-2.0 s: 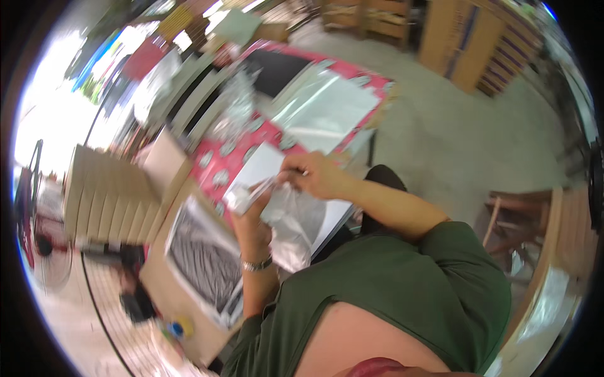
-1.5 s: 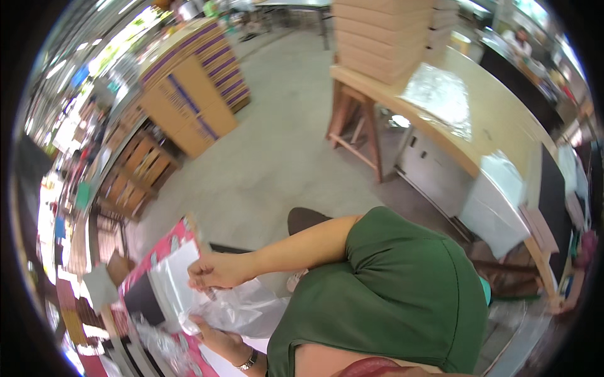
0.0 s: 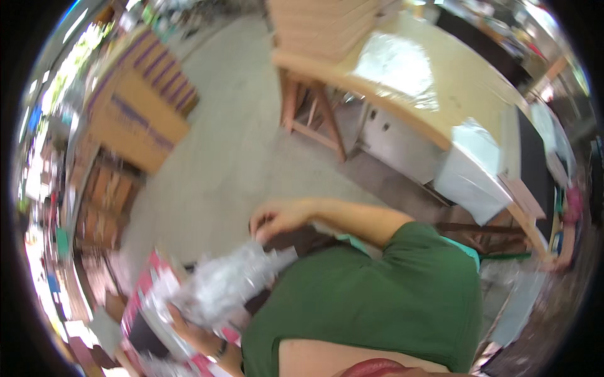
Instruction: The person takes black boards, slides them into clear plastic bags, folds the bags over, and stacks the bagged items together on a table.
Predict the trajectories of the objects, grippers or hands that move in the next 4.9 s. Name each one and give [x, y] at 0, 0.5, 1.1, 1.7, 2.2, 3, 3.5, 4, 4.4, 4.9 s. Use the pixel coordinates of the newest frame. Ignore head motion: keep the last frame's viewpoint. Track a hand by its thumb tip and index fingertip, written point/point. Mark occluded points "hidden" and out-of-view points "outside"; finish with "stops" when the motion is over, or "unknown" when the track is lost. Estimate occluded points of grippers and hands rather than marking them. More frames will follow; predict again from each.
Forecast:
bunch of clear plastic bags: [225, 283] [189, 357] [240, 259] [247, 253] [241, 248] [240, 239] [242, 244] [248, 240] [235, 251] [232, 243]
left hand: [168, 304]/[176, 293] outside [218, 269]/[215, 264] [224, 242]/[224, 240] [201, 249]/[199, 243] [190, 249]/[189, 241] [196, 261]/[197, 252] [209, 272]/[213, 268] [169, 269]/[176, 254] [175, 272]/[183, 254]
right hand: [262, 241]/[258, 238] [278, 166]/[277, 170] [255, 221]/[247, 212] [272, 249]/[257, 238] [261, 218]/[259, 221] [269, 194]/[265, 201] [271, 196]/[267, 200] [266, 196]/[263, 198] [269, 226]/[263, 223] [268, 186]/[268, 186]

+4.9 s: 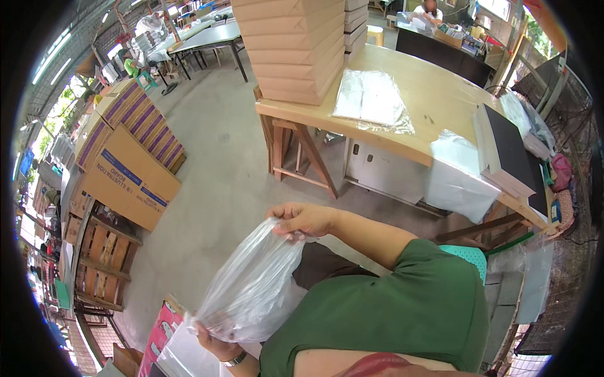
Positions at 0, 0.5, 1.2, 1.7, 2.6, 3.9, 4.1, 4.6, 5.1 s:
bunch of clear plastic bags: [251, 287] [272, 269] [245, 296] [245, 300] [243, 297] [236, 302] [235, 290] [261, 268] [259, 273]
left hand: [198, 324]/[202, 306] [254, 317]/[245, 304] [201, 327]/[202, 314] [191, 329]/[193, 314] [227, 339]/[220, 329] [195, 334]/[197, 324] [195, 322]/[195, 314] [229, 287]/[223, 281] [229, 290]/[224, 283]
right hand: [277, 229]/[276, 230] [282, 208]/[275, 209] [286, 246]/[281, 245] [291, 255]/[279, 252] [251, 229]/[239, 225] [263, 234]/[251, 228] [335, 129]/[330, 119] [494, 52]/[504, 42] [484, 88]/[487, 87]

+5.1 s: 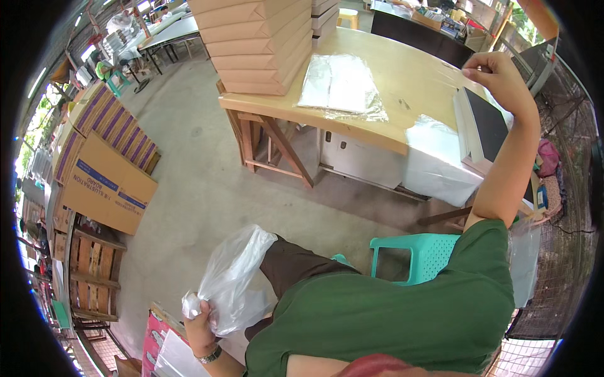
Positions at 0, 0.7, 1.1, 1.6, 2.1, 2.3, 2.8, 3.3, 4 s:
bunch of clear plastic bags: [230, 281] [233, 291] [230, 286] [239, 284] [261, 296] [262, 284] [259, 280] [257, 283] [263, 295]
left hand: [202, 300]/[197, 293] [206, 309]/[201, 301] [205, 306]/[201, 300] [211, 302]/[210, 298] [250, 296]/[250, 298] [239, 296]/[241, 301] [238, 297]/[241, 302] [243, 301]/[244, 304] [221, 306]/[219, 302]
right hand: [468, 74]/[471, 73] [467, 75]/[466, 70] [457, 70]/[455, 64] [440, 79]/[439, 75] [264, 301]/[229, 275] [261, 266]/[243, 252] [461, 79]/[443, 79] [425, 94]/[426, 85] [309, 283]/[299, 281]

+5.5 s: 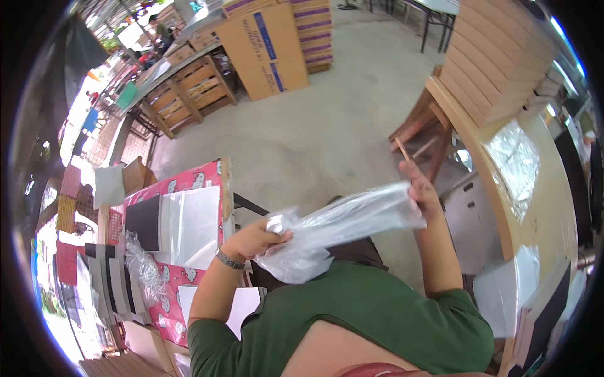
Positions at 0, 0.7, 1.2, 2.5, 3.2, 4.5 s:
bunch of clear plastic bags: [326, 234] [277, 262] [247, 371] [228, 335] outside [258, 357]
black and white board: [222, 309] [222, 309] [222, 309] [241, 303] [169, 331] [289, 310]
left hand: [288, 239]/[287, 234] [223, 264]/[224, 257] outside [198, 333]/[202, 335] outside [258, 350]/[258, 347]
right hand: [409, 191]/[398, 170] [345, 223]/[323, 215] [251, 320]/[234, 322] [189, 282]/[191, 277] [119, 291]/[118, 293] [231, 279]/[226, 277]

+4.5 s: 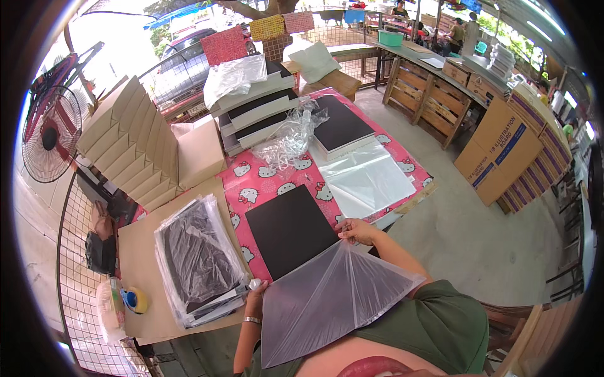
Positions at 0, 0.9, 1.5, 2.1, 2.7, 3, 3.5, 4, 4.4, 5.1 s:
bunch of clear plastic bags: [257, 286] [259, 306] [226, 318] [303, 264] [305, 259] [304, 259] [299, 270] [324, 263] [325, 251] [285, 248]
black and white board: [330, 300] [227, 222] [197, 258] stops
left hand: [266, 284]/[268, 283] [253, 289]/[254, 291] [227, 301]/[218, 288] [291, 250]/[293, 236] [287, 241]/[283, 232] [283, 242]/[279, 237] [252, 263]/[262, 259] [275, 289]/[277, 280] [273, 283]/[274, 269] [243, 212]/[244, 215]
right hand: [341, 237]/[337, 231] [294, 239]/[291, 230] [232, 300]/[213, 273] [312, 237]/[307, 234] [311, 223]/[309, 220] [298, 211]/[294, 207] [337, 236]/[335, 244] [346, 194]/[336, 198] [339, 185]/[333, 192] [310, 182]/[307, 177]

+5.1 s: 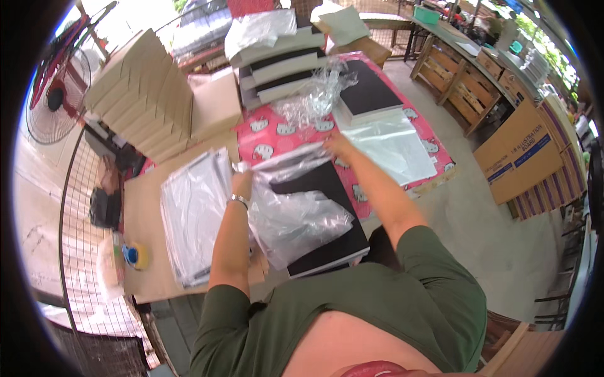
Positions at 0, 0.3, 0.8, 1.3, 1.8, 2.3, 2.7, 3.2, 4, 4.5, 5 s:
bunch of clear plastic bags: [291, 212] [288, 204] [246, 201] [289, 240] [303, 248] [320, 251] [282, 240] [266, 224] [254, 279] [262, 246] [271, 250]
black and white board: [316, 207] [313, 203] [302, 156] [300, 196] [298, 200] [300, 199] [311, 227] [304, 213] [317, 216] [344, 268] [346, 271]
left hand: [251, 171]/[251, 175] [249, 168]/[246, 170] [196, 160]/[200, 154] [245, 195]/[258, 191] [270, 249]/[271, 248] [291, 256]/[288, 256] [259, 217]/[260, 218] [255, 174]/[250, 176] [236, 227]/[246, 229] [275, 249]/[274, 248] [284, 252]/[288, 245]
right hand: [325, 145]/[322, 140] [309, 142]/[313, 141] [354, 105]/[341, 91] [361, 183]/[355, 172] [356, 211]/[348, 200] [366, 216]/[365, 210] [355, 182]/[352, 175] [317, 146]/[318, 140] [384, 190]/[375, 180] [368, 214]/[367, 208] [355, 230]/[345, 225]

